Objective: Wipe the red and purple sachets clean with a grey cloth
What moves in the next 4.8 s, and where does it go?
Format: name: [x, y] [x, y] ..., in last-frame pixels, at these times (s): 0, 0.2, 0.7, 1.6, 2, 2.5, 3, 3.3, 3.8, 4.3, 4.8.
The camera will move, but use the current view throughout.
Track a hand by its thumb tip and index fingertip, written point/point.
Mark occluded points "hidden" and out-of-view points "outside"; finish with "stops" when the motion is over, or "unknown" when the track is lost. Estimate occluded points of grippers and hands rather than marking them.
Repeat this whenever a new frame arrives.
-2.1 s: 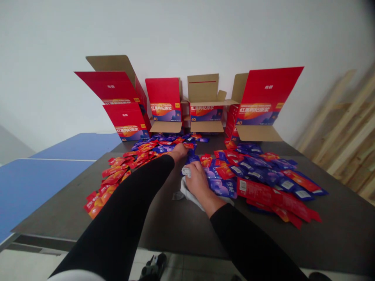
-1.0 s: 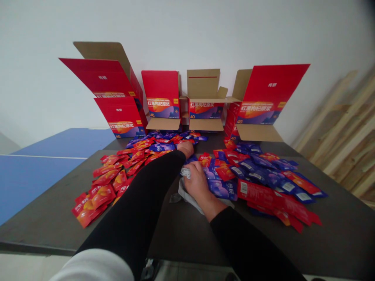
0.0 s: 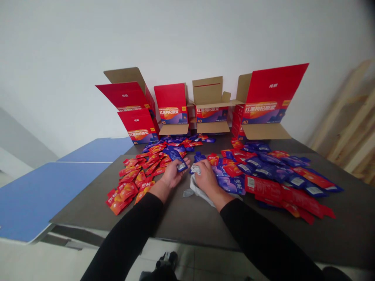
grey cloth: [196, 186] [194, 188] [193, 191] [208, 177] [196, 191] [201, 181] [205, 179] [204, 179] [194, 191] [199, 183] [206, 178]
purple sachet: [178, 160] [177, 164] [189, 162] [194, 171] [187, 164] [194, 171] [185, 164] [184, 161] [187, 164] [192, 173] [192, 171]
left hand: [182, 163]/[184, 159] [179, 162]/[183, 164] [184, 158]/[199, 165] [190, 164]/[199, 171] [182, 158]/[193, 159] [195, 168]/[199, 167] [181, 158]/[190, 160] [182, 161]/[183, 157] [183, 156]/[194, 159] [192, 163]/[201, 170] [189, 162]/[197, 169]
right hand: [198, 172]/[192, 166] [196, 175]/[189, 169] [191, 181]/[182, 179] [210, 161]/[208, 156] [196, 180]/[188, 176] [204, 171]/[197, 163] [208, 164]/[206, 159] [206, 166]/[202, 161] [194, 183]/[185, 180] [201, 174]/[192, 165] [210, 164]/[207, 157]

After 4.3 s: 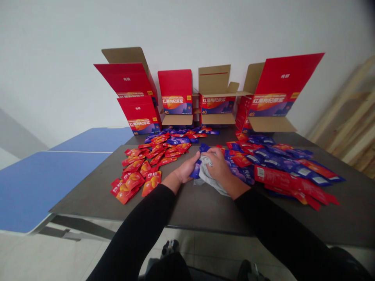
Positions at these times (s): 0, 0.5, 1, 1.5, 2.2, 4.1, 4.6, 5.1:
grey cloth: [206, 173] [213, 168] [198, 179] [207, 171] [207, 173] [202, 176] stops
purple sachet: [198, 163] [198, 162] [196, 155] [198, 163] [188, 156] [206, 148] stops
red sachet: hidden hidden hidden hidden hidden [192, 134] [183, 140] [184, 139]
left hand: [200, 153]/[209, 160] [196, 151]/[205, 159] [194, 151]/[205, 157] [200, 152]/[208, 163] [190, 155]/[197, 150] [199, 131]/[198, 132] [189, 150]/[181, 138] [189, 140]/[191, 139]
right hand: [209, 163]/[200, 155] [217, 154]/[215, 147] [197, 174]/[188, 173] [209, 161]/[204, 153] [210, 159]/[206, 154] [203, 164]/[198, 159] stops

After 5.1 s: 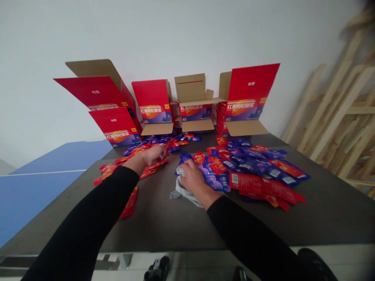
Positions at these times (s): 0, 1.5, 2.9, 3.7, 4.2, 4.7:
grey cloth: [182, 188] [186, 181] [182, 190] [193, 179] [180, 191] [186, 184]
red sachet: [162, 151] [179, 173] [173, 167] [179, 177] [171, 168] [177, 178]
left hand: [168, 152]/[169, 150] [179, 165]/[188, 170] [170, 159]/[181, 160] [181, 169]/[186, 170] [171, 160]/[180, 167] [177, 164]/[190, 171]
right hand: [183, 174]/[178, 169] [190, 171]/[182, 162] [183, 181]/[172, 180] [194, 164]/[191, 158] [178, 185]/[169, 186] [188, 173]/[178, 166]

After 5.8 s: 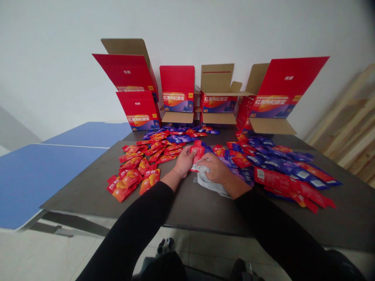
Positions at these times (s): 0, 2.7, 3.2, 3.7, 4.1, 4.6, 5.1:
purple sachet: hidden hidden hidden hidden [189, 134] [189, 133] [180, 146]
right hand: [206, 171]/[196, 167] [206, 161]/[201, 155] stops

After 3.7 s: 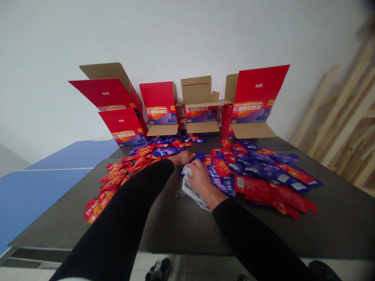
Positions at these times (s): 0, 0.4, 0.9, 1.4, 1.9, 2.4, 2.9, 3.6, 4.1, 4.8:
grey cloth: [187, 186] [187, 187] [187, 185] [188, 186] [190, 183] [193, 183] [188, 190] [191, 183] [197, 179] [185, 191]
purple sachet: hidden [176, 145] [175, 145] [164, 160] [183, 161] [180, 167] [176, 162] [184, 169] [182, 166] [184, 165]
right hand: [190, 174]/[184, 168] [190, 174]/[184, 168] [190, 174]/[184, 167] [190, 173]/[185, 168] [194, 169]/[191, 156] [195, 168]/[193, 156] [187, 178]/[178, 174] [193, 172]/[186, 164] [199, 164]/[197, 159] [187, 179]/[177, 174]

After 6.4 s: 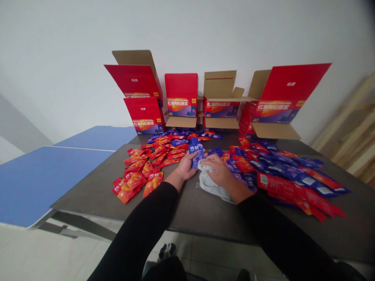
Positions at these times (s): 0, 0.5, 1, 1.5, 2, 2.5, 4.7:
grey cloth: [207, 180] [207, 176] [217, 170] [202, 181] [209, 174] [215, 171] hidden
purple sachet: [196, 153] [203, 162] [204, 163] [199, 155] [202, 167] [203, 166] hidden
left hand: [199, 152]/[201, 148] [205, 155]/[209, 157] [202, 154]/[209, 159] [197, 150]/[207, 160] [207, 156]/[214, 164] [210, 167]/[214, 160] [258, 153]/[247, 144]
right hand: [207, 168]/[201, 165] [210, 166]/[202, 160] [220, 156]/[219, 150] [204, 174]/[194, 173] [212, 163]/[208, 156] [219, 156]/[219, 152] unknown

